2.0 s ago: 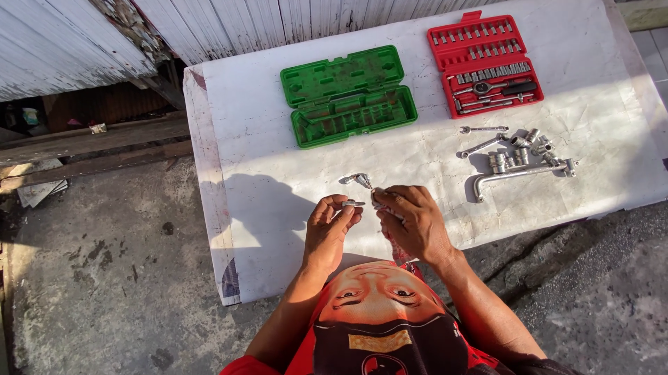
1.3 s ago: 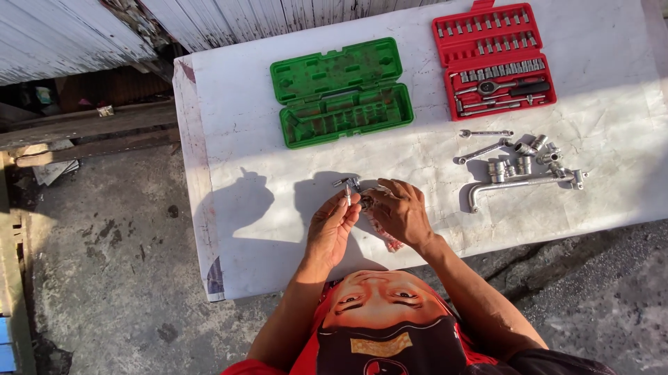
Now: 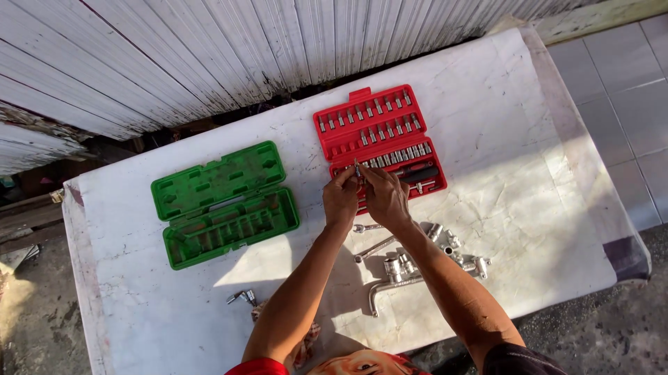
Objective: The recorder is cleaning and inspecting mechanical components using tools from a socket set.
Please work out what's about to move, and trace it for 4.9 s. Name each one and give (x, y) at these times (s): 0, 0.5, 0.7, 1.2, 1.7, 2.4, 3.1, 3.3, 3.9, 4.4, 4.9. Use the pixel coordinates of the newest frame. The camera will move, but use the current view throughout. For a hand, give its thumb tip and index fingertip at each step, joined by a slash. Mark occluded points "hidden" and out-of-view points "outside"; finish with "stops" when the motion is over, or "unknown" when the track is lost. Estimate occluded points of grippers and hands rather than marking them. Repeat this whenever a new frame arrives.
chrome bit socket: (357, 169) (358, 150) (359, 149) (359, 146) stops
red and white checkered rag: (303, 335) (303, 335) (303, 335) (303, 335) (303, 335) (303, 335) (303, 335) (303, 335) (303, 335) (303, 335) (286, 311)
left hand: (354, 176)/(356, 166) (355, 158)/(357, 147) (354, 158)/(357, 146) (348, 163)/(344, 140) (351, 166)/(346, 135) (348, 175)/(356, 135) (353, 177)/(350, 157) (350, 186)/(348, 168) (310, 256)/(310, 241) (249, 292)/(257, 273) (258, 287)/(255, 268)
right hand: (371, 184)/(362, 165) (368, 169)/(361, 147) (371, 168)/(363, 147) (376, 165)/(364, 147) (371, 160)/(363, 150) (372, 167)/(372, 162) (373, 173)/(365, 156) (369, 182)/(360, 164) (322, 256)/(316, 240) (291, 310)/(290, 288) (291, 323)/(277, 305)

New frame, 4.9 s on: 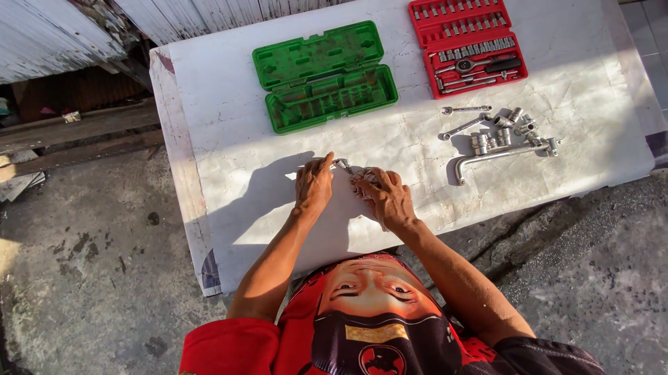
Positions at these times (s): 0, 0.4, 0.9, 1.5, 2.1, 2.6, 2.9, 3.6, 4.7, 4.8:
red and white checkered rag: (365, 189) (383, 194) (401, 184) (423, 181) (431, 181) (440, 174) (437, 173) (431, 179) stops
chrome bit socket: (322, 170) (322, 168) (370, 164) (395, 159) (412, 167) (417, 172) (403, 171) (398, 169) stops
left hand: (330, 174)/(330, 154) (321, 173)/(320, 160) (363, 175)/(361, 162) (381, 173)/(384, 159) (390, 177)/(391, 160) (387, 176)/(395, 163) (391, 182)/(393, 166) (383, 174)/(384, 158) (380, 170)/(378, 152) (380, 168)/(374, 149)
right hand: (367, 203)/(356, 183) (380, 189)/(375, 167) (396, 183)/(386, 160) (428, 185)/(414, 154) (433, 191)/(422, 158) (437, 189)/(432, 163) (434, 182)/(429, 159) (433, 192)/(420, 166) (434, 190)/(417, 162) (426, 188)/(422, 158)

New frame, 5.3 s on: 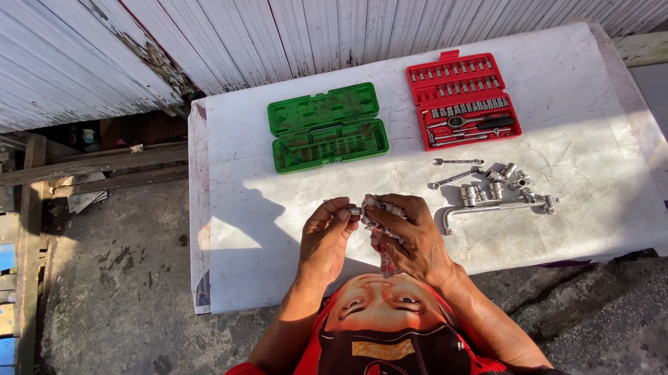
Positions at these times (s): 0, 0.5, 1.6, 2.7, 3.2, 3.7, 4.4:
left hand: (344, 214)/(346, 201) (344, 214)/(346, 205) (352, 219)/(355, 206) (355, 219)/(359, 207) (354, 221)/(358, 209) (351, 222)/(357, 209) (351, 218)/(353, 202)
right hand: (388, 237)/(370, 206) (381, 241)/(365, 213) (371, 245)/(361, 218) (374, 242)/(366, 216) (373, 241)/(365, 218) (377, 242)/(366, 215) (375, 245)/(362, 222)

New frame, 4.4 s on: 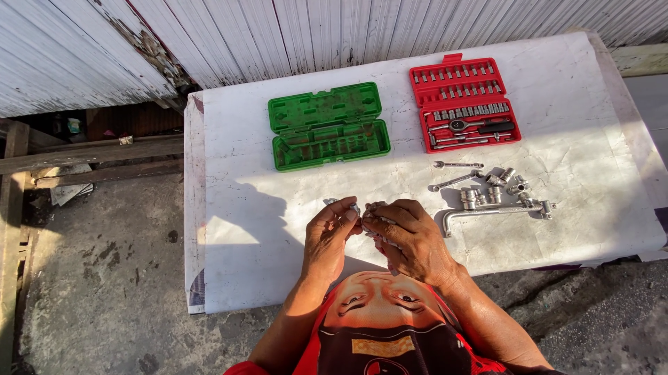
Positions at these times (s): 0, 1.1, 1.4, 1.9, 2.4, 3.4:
right hand: (378, 243)/(366, 219) (381, 241)/(368, 217) (387, 232)/(374, 210) (380, 240)/(366, 215) (380, 236)/(369, 210) (392, 233)/(376, 209)

